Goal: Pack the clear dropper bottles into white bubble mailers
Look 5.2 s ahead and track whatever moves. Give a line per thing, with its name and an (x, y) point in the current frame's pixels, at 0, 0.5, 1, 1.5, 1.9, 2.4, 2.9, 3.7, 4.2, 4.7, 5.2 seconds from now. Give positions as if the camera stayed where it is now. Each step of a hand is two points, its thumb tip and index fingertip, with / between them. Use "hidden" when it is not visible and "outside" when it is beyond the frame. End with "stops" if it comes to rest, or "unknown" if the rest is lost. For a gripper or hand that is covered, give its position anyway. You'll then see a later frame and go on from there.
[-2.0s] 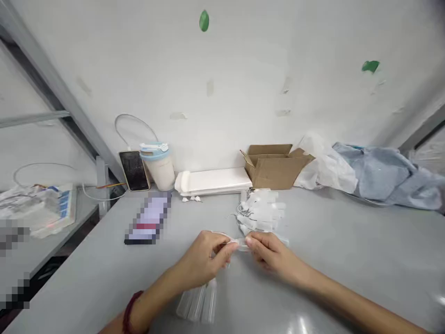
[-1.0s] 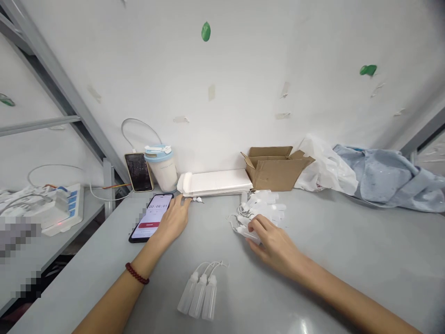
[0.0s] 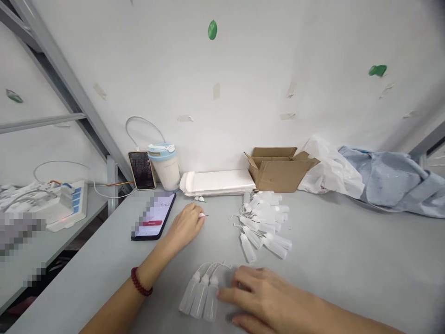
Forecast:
clear dropper bottle: (211, 300) (212, 293) (234, 263) (238, 246) (238, 246) (238, 244) (239, 247) (238, 251) (241, 249) stops
small white needle cap: (202, 215) (221, 223) (224, 226) (231, 233) (233, 232) (234, 230) (234, 232) (231, 234) (234, 237) stops
left hand: (201, 215)/(203, 217) (223, 225)/(223, 228) (228, 222)/(225, 230) (237, 230)/(238, 239) (235, 229)/(236, 226) (235, 230)/(235, 231) (233, 235)/(235, 228) (237, 237)/(234, 237) (240, 243)/(235, 235) (238, 239)/(236, 234) (237, 242)/(237, 244)
right hand: (236, 324)/(219, 296) outside/(210, 302) (235, 292)/(238, 284) (241, 273)/(235, 268) (244, 269)/(236, 267) (243, 258)/(245, 260) (246, 253)/(250, 254) (245, 252)/(248, 253) (240, 258)/(243, 256) (245, 249)/(240, 264) (246, 240)/(241, 260)

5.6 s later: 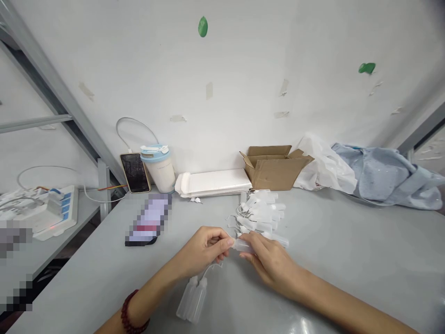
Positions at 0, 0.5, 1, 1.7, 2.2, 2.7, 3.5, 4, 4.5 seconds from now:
clear dropper bottle: (242, 246) (242, 251) (243, 247) (248, 227) (250, 219) (253, 222) hidden hidden hidden
clear dropper bottle: (197, 302) (197, 302) (197, 302) (197, 302) (197, 302) (197, 302) (203, 294) (203, 292) (211, 282)
small white needle cap: (232, 243) (234, 247) (234, 246) (239, 224) (240, 218) hidden hidden hidden hidden
small white needle cap: (197, 200) (197, 200) (197, 200) (197, 200) (198, 200) (201, 210) (206, 224) (209, 225) (212, 228)
left hand: (235, 240)/(231, 254) (237, 243)/(236, 261) (239, 248)/(230, 269) (212, 217)/(217, 216) (194, 208)/(203, 204) (200, 212)/(207, 207) (209, 224)/(208, 227) (212, 225)/(212, 227) (216, 228)/(214, 230)
right hand: (243, 254)/(236, 244) (245, 257)/(238, 246) (247, 250)/(241, 257) (255, 230)/(248, 224) (255, 224)/(249, 217) outside/(207, 315) outside/(197, 320) outside/(198, 308) outside/(211, 305)

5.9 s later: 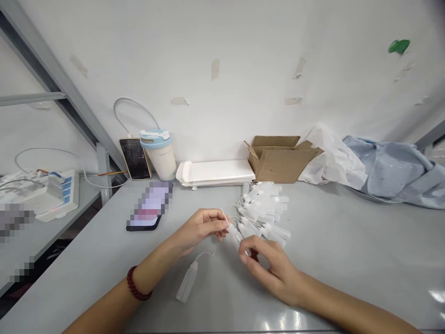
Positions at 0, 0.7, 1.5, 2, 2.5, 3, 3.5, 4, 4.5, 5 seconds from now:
clear dropper bottle: (236, 238) (243, 227) (241, 227) (242, 227) (243, 229) (243, 229) (243, 231) (243, 232) (246, 230) (243, 233)
left hand: (230, 225)/(232, 229) (233, 225)/(234, 224) (233, 218)/(231, 237) (234, 222)/(234, 238) (235, 229)/(241, 234) (234, 226)/(235, 231) (234, 223)/(227, 244) (236, 236)/(235, 234) (235, 227)/(234, 244) (239, 235)/(237, 249)
right hand: (246, 257)/(243, 262) (252, 222)/(247, 228) (244, 230)/(242, 227) (246, 230)/(244, 239) (248, 221)/(256, 244) (247, 228)/(246, 241) (248, 232)/(243, 237) (248, 224)/(258, 243) (246, 234)/(243, 228) (248, 226)/(250, 242)

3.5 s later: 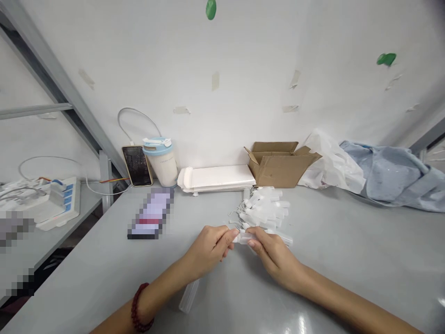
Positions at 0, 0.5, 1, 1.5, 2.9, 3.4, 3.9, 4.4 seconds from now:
clear dropper bottle: (245, 238) (245, 238) (248, 236) (245, 239) (247, 234) (259, 218) stops
left hand: (237, 229)/(229, 251) (239, 243)/(237, 240) (238, 233)/(237, 251) (241, 242)/(240, 256) (242, 239)/(237, 245) (198, 205)/(200, 198) (203, 205)/(202, 196) (215, 215)/(218, 218)
right hand: (251, 239)/(245, 243) (250, 230)/(260, 249) (249, 241)/(245, 234) (250, 232)/(253, 249) (251, 233)/(251, 244) (263, 215)/(257, 204) (258, 222)/(254, 208) (233, 291)/(220, 274)

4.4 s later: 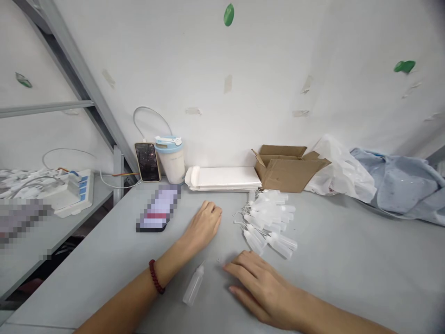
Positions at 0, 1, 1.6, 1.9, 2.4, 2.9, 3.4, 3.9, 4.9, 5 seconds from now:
clear dropper bottle: (193, 286) (230, 253) (242, 231) (242, 234) (245, 238) (244, 240) (245, 237) (246, 238) (250, 244) (251, 246)
small white needle cap: (206, 195) (215, 203) (230, 218) (234, 227) (237, 233) (238, 237) (241, 235) (243, 236) (242, 239) (243, 240)
left hand: (219, 215)/(222, 217) (221, 205)/(217, 200) (232, 219)/(235, 219) (237, 235)/(238, 228) (240, 243)/(242, 236) (246, 247)/(248, 241) (244, 238)/(245, 243) (244, 238)/(244, 244) (246, 247)/(249, 244) (246, 247)/(250, 244)
right hand: (236, 290)/(223, 272) (231, 269)/(229, 268) (252, 246)/(241, 246) (255, 250)/(245, 252) (255, 232)/(250, 241) (243, 239)/(236, 245) (245, 235)/(246, 249) (248, 235)/(248, 246) (249, 231)/(248, 239) (248, 229)/(248, 240)

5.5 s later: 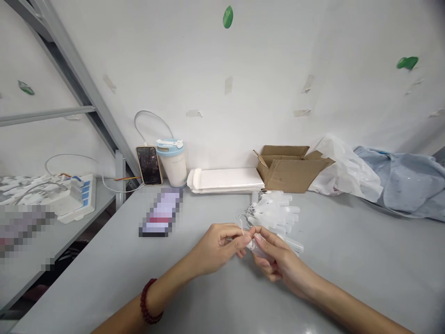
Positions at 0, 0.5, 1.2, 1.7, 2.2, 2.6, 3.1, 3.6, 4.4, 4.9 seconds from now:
clear dropper bottle: (258, 250) (253, 251) (254, 247) (254, 247) (261, 258) (256, 253) (258, 255) (261, 244) stops
small white needle cap: (250, 244) (249, 249) (248, 244) (248, 245) (252, 253) (248, 250) (251, 249) (255, 230) (255, 234) (254, 235)
left hand: (252, 238)/(252, 254) (250, 247)/(245, 260) (250, 249)/(256, 251) (252, 248)/(251, 262) (254, 256)/(250, 273) (254, 255)/(253, 260) (255, 252)/(254, 261) (239, 222)/(240, 224) (244, 230)/(245, 239) (243, 230)/(244, 239)
right hand: (254, 232)/(253, 242) (252, 246)/(248, 240) (254, 237)/(250, 237) (254, 247)/(250, 239) (254, 237)/(253, 249) (250, 252)/(246, 242) (253, 238)/(252, 247) (263, 220)/(263, 231) (262, 226)/(261, 237) (260, 227)/(261, 238)

